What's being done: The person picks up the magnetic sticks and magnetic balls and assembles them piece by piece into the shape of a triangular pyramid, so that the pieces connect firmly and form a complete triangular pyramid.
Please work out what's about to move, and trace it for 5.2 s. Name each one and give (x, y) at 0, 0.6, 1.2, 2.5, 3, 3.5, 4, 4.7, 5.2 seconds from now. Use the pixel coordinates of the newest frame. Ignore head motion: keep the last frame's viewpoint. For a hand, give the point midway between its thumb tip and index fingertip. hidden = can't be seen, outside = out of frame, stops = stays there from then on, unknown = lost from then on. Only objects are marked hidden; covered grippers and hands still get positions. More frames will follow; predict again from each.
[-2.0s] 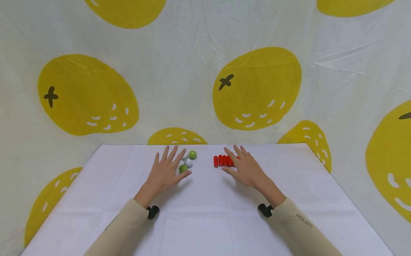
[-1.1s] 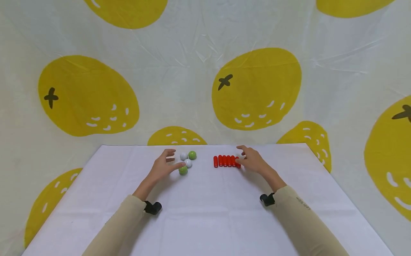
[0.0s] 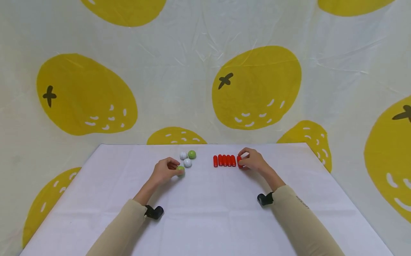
green magnetic ball: (180, 170) (182, 175) (183, 185) (182, 189) stops
red magnetic stick: (240, 162) (240, 162) (241, 162) (213, 176) (202, 183) (196, 187) (193, 189) stops
left hand: (184, 169) (188, 175) (188, 184) (187, 190) stops
right hand: (243, 160) (243, 160) (243, 159) (217, 178) (204, 185) (198, 189) (196, 190) (201, 176) (199, 155)

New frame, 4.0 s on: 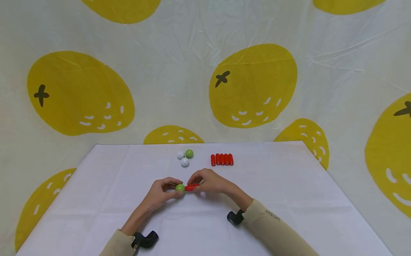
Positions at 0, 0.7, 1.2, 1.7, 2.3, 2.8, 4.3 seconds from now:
green magnetic ball: (189, 154) (189, 154) (189, 154) (189, 154) (191, 155) (191, 158) (199, 163)
right hand: (194, 189) (199, 174) (196, 154) (192, 154) (194, 155) (195, 152) (200, 164)

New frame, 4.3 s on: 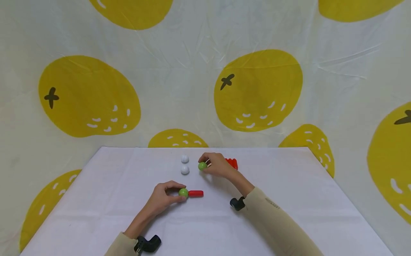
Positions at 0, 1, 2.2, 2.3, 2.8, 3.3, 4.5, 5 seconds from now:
green magnetic ball: (202, 166) (210, 184) (209, 192) stops
right hand: (204, 167) (211, 186) (210, 194) (210, 194) (210, 195) (211, 195) (213, 194) (219, 184)

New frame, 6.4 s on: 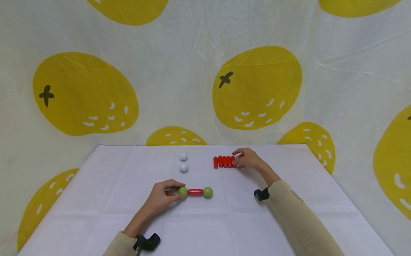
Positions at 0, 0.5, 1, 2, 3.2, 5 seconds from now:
red magnetic stick: (234, 162) (235, 161) (235, 161) (217, 165) (204, 176) (201, 180)
right hand: (237, 159) (239, 159) (239, 158) (220, 165) (206, 176) (204, 180)

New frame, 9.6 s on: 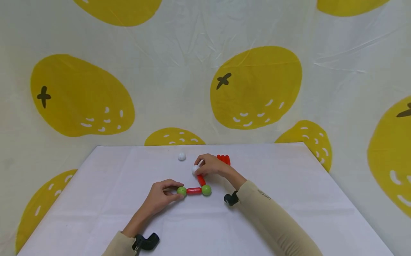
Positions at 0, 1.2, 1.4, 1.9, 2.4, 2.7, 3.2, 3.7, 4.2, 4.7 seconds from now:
right hand: (198, 171) (200, 171) (200, 171) (202, 169) (215, 159) (225, 155) (231, 157) (231, 160) (231, 159) (230, 154)

